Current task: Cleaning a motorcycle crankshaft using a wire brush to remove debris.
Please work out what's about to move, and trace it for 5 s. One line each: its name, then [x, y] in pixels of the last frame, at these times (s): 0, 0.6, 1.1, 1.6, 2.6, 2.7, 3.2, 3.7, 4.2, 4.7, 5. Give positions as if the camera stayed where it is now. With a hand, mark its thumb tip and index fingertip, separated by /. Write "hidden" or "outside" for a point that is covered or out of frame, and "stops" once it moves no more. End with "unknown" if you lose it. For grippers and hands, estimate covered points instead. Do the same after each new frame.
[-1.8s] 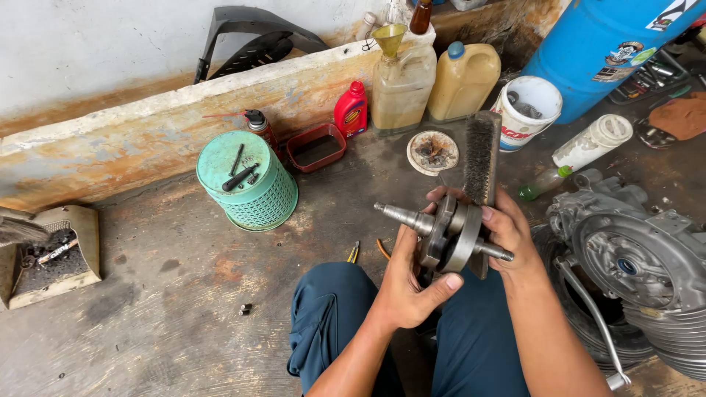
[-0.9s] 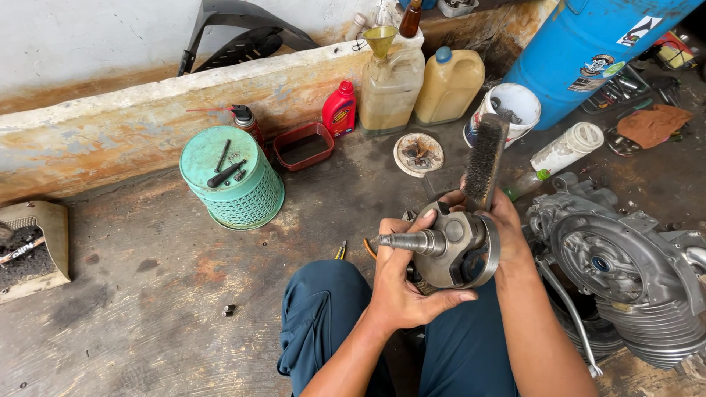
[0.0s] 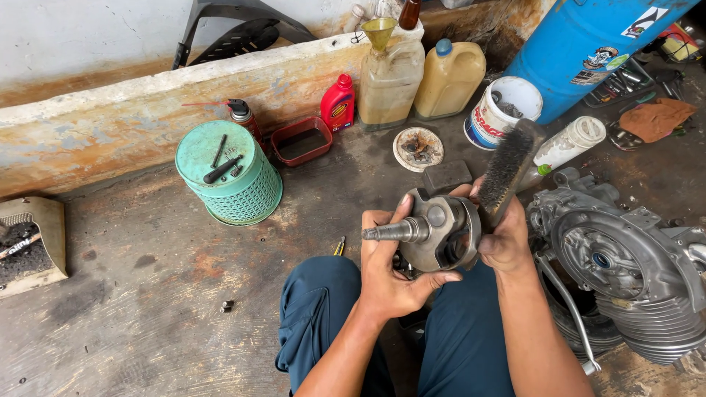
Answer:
steel motorcycle crankshaft: [437, 232] [423, 234] [401, 223] [409, 233] [413, 241] [414, 241] [417, 249] [409, 238] [409, 236] [402, 236] [403, 235]
wooden-handled wire brush: [504, 179] [470, 185] [460, 173] [460, 232] [475, 201] [468, 212] [438, 222] [475, 225] [447, 222] [466, 211] [465, 206]
left hand: [460, 279]/[405, 196] [475, 270]/[403, 184] [436, 256]/[382, 198] [446, 254]/[389, 214] [445, 265]/[394, 224] [447, 264]/[395, 223] [450, 269]/[403, 228] [443, 263]/[392, 222] [444, 267]/[390, 221] [429, 255]/[382, 223] [427, 255]/[382, 220]
right hand: [481, 249]/[476, 194] [451, 240]/[456, 191] [470, 195]/[463, 179] [465, 257]/[469, 224] [490, 231]/[492, 213] [485, 231]/[482, 216] [444, 231]/[458, 227] [486, 239]/[495, 242] [456, 237]/[461, 224] [465, 223]/[484, 222] [467, 222]/[485, 220]

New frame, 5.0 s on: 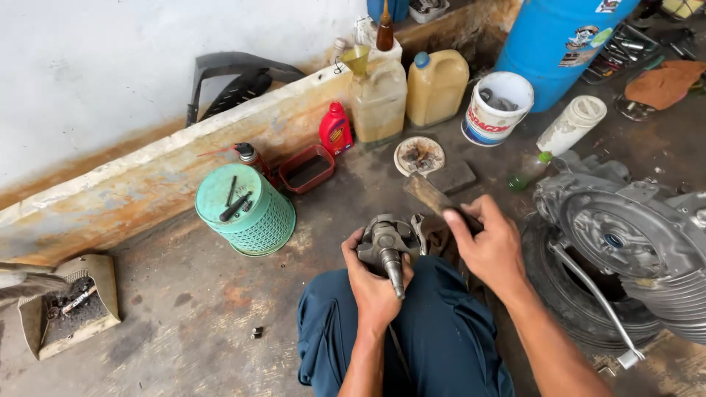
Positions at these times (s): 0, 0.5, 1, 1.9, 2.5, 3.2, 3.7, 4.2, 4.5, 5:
steel motorcycle crankshaft: [387, 243] [387, 245] [389, 253] [393, 252] [392, 260] [400, 241] [461, 238] [613, 280] [638, 304] [624, 305]
wooden-handled wire brush: [441, 204] [433, 224] [409, 230] [456, 232] [438, 226] [449, 216] [530, 202] outside outside outside
left hand: [413, 258]/[366, 232] [409, 265]/[365, 235] [413, 267]/[369, 235] [414, 273]/[368, 235] [406, 292]/[372, 233] [406, 266]/[375, 224] [462, 265]/[434, 214] [619, 309]/[577, 254] [652, 351]/[601, 274] [650, 351]/[597, 274]
right hand: [446, 219]/[463, 214] [446, 237]/[461, 226] [419, 236]/[426, 233] [476, 238]/[478, 236] [459, 245]/[445, 228] [420, 250]/[427, 220] [484, 242]/[500, 205] [624, 310]/[657, 304] [662, 338]/[705, 342] [646, 333]/[684, 339]

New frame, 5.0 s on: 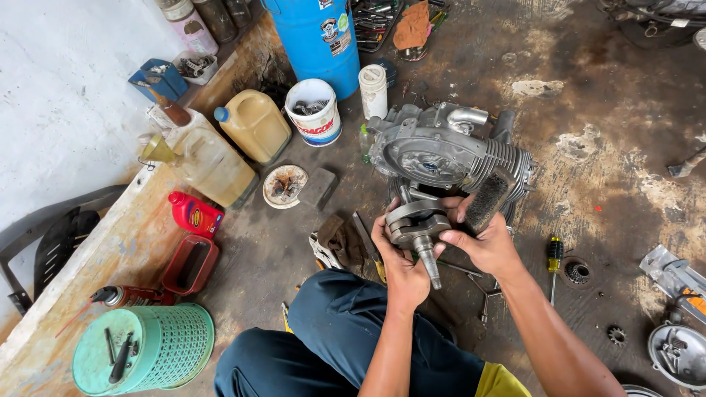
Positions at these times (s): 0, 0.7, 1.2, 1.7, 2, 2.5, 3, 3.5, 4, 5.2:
steel motorcycle crankshaft: [417, 225] [408, 232] [402, 234] [396, 237] [394, 238] [391, 237] [390, 238] [388, 236] [384, 233] [377, 235]
wooden-handled wire brush: [488, 202] [473, 210] [467, 212] [463, 219] [459, 221] [457, 221] [455, 222] [452, 222] [445, 223] [425, 222]
left hand: [446, 246]/[390, 215] [433, 250]/[381, 224] [426, 250]/[374, 227] [418, 252]/[367, 231] [416, 254]/[366, 232] [417, 253]/[363, 231] [414, 253]/[360, 230] [414, 254]/[359, 229] [411, 252]/[357, 226] [392, 246]/[355, 222]
right hand: [440, 235]/[460, 223] [432, 240]/[448, 229] [424, 242]/[438, 232] [421, 245]/[436, 240] [419, 247]/[432, 242] [417, 247]/[430, 242] [418, 246]/[430, 242] [411, 245]/[424, 240] [407, 249]/[425, 238] [394, 243]/[413, 236]

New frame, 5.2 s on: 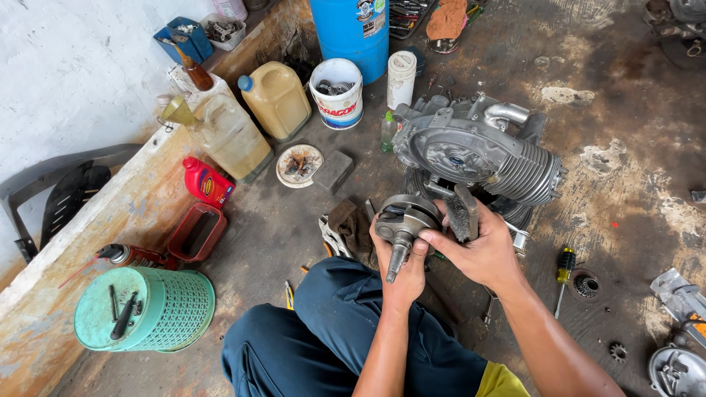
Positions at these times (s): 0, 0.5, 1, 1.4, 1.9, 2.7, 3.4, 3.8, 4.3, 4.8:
steel motorcycle crankshaft: [408, 223] [405, 225] [407, 231] [408, 232] [363, 241] [321, 265] [314, 273] [317, 273] [319, 274] [323, 274]
wooden-handled wire brush: [462, 215] [471, 214] [474, 217] [475, 215] [424, 217] [372, 244] [365, 248] [369, 249] [375, 249] [381, 248]
left hand: [422, 236]/[383, 208] [436, 240]/[376, 214] [430, 244]/[375, 221] [422, 240]/[376, 221] [357, 245]/[351, 235] [307, 274]/[301, 254] [302, 306]/[286, 273] [292, 304]/[287, 294] [291, 310]/[283, 305] [295, 311]/[287, 306]
right hand: [427, 234]/[447, 228] [433, 236]/[445, 231] [436, 236]/[445, 232] [433, 234]/[442, 231] [383, 242]/[393, 235] [339, 265]/[349, 258] [333, 271]/[345, 262] [339, 269]/[350, 261] [352, 276]/[359, 258] [356, 276]/[361, 258]

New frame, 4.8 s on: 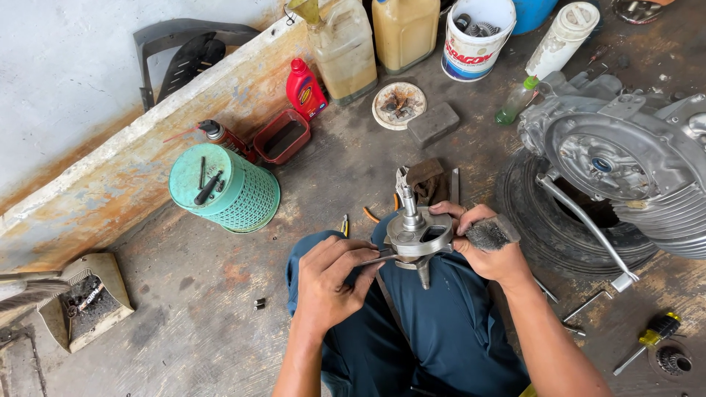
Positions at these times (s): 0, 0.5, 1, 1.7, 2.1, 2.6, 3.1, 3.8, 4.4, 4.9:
steel motorcycle crankshaft: [418, 235] [426, 237] [435, 235] [417, 246] [391, 238] [391, 237] [366, 232] [371, 227] [376, 221] [371, 218]
wooden-handled wire brush: [492, 233] [496, 229] [497, 228] [501, 220] [486, 210] [469, 215] [451, 197] [429, 191] [432, 188] [426, 187]
left hand: [379, 262]/[375, 255] [390, 248]/[390, 245] [434, 269]/[416, 213] [429, 265]/[409, 222] [392, 247]/[388, 222] [388, 239]/[388, 223] [379, 238]/[357, 214] [380, 259]/[368, 206] [380, 245]/[373, 208] [368, 238]/[376, 226]
right hand: [448, 250]/[464, 234] [451, 239]/[462, 233] [454, 241]/[455, 233] [450, 227]/[467, 222] [442, 234]/[442, 206] [436, 234]/[431, 211] [421, 230]/[421, 207] [404, 225]/[411, 206] [410, 219]/[413, 200] [403, 218]/[411, 203]

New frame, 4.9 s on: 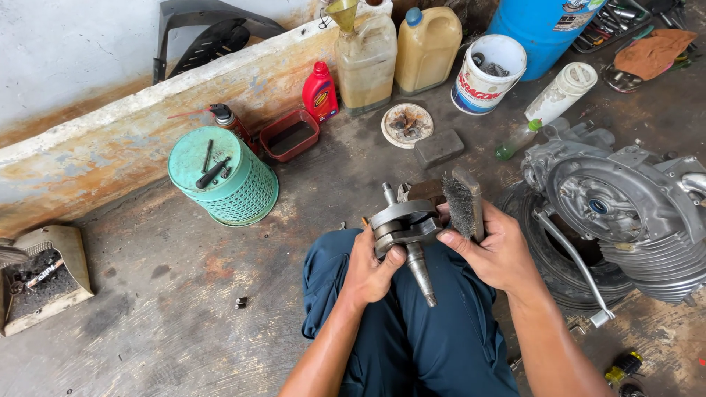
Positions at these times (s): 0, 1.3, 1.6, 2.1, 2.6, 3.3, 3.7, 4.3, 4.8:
wooden-handled wire brush: [464, 206] [466, 221] [472, 221] [460, 215] [458, 226] [448, 233] [485, 186] [447, 238] [453, 225]
left hand: [403, 247]/[404, 237] [381, 252]/[396, 195] [391, 258]/[395, 197] [398, 246]/[383, 196] [408, 229]/[386, 206] [405, 221]/[390, 202] stops
right hand: [437, 232]/[446, 220] [439, 241]/[444, 219] [439, 237]/[442, 217] [481, 228]/[460, 202] [462, 246]/[473, 237] [455, 256]/[464, 249] [490, 209]/[505, 196] [451, 257]/[465, 249] [461, 241]/[475, 240]

